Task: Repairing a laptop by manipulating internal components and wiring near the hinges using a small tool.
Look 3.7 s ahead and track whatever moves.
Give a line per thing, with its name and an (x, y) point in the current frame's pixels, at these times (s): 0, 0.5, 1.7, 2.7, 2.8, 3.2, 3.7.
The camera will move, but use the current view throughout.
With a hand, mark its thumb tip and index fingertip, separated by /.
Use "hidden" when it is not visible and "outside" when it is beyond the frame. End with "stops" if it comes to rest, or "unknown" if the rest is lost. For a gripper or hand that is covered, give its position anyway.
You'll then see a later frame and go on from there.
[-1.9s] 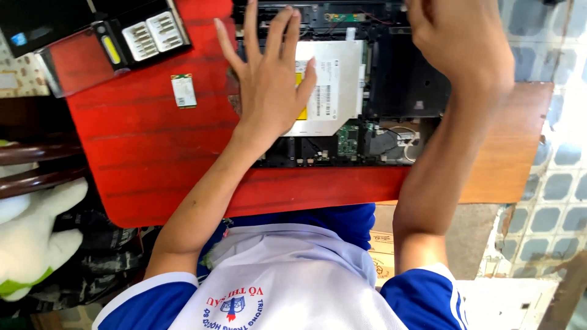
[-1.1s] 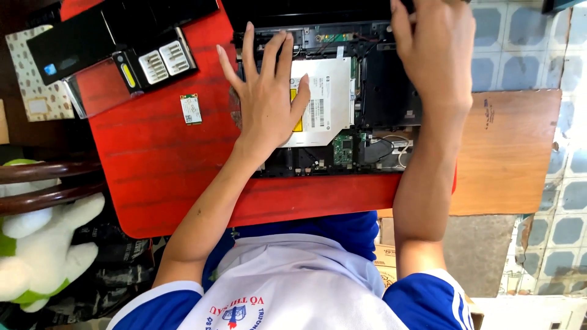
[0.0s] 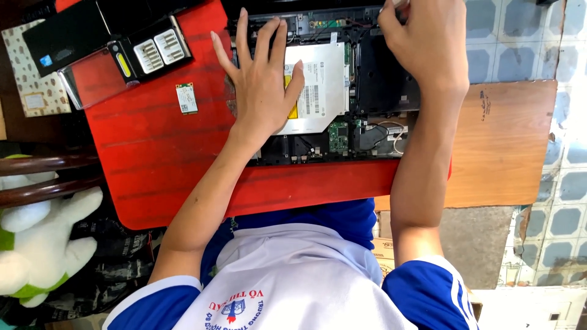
small silver screwdriver: (400, 4) (403, 1) (407, 3) (394, 6) (393, 7) (389, 8) (382, 9)
right hand: (391, 3)/(402, 12) outside/(401, 3) outside/(399, 3) unknown

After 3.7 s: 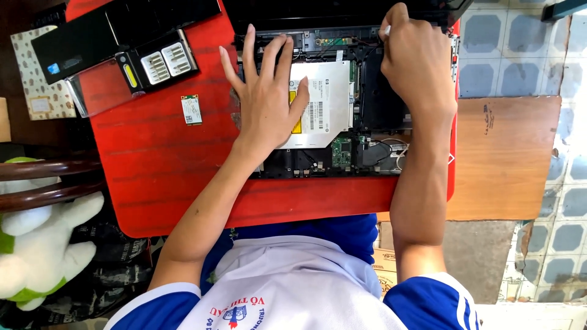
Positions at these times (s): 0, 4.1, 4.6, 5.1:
left hand: (305, 75)/(291, 43) (297, 69)/(283, 33) (293, 71)/(286, 40) (289, 67)/(292, 36)

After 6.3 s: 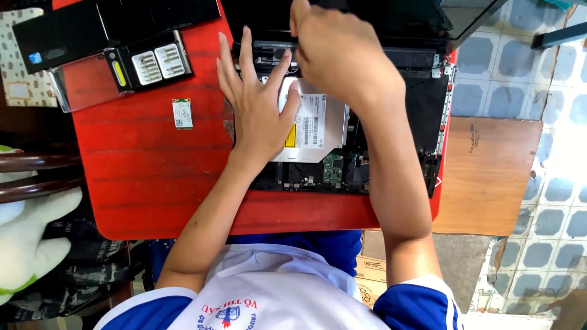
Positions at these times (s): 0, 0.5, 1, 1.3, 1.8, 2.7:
right hand: (307, 44)/(302, 29) (299, 42)/(311, 33) (303, 55)/(313, 54) (297, 50)/(305, 36) (303, 48)/(306, 41) (288, 29)/(294, 4)

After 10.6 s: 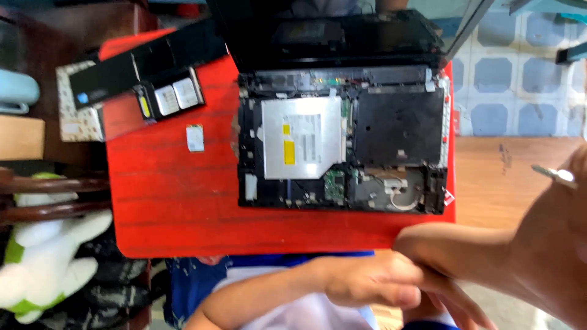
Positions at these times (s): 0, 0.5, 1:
left hand: (416, 293)/(472, 319) (414, 288)/(474, 314) (382, 257)/(423, 247)

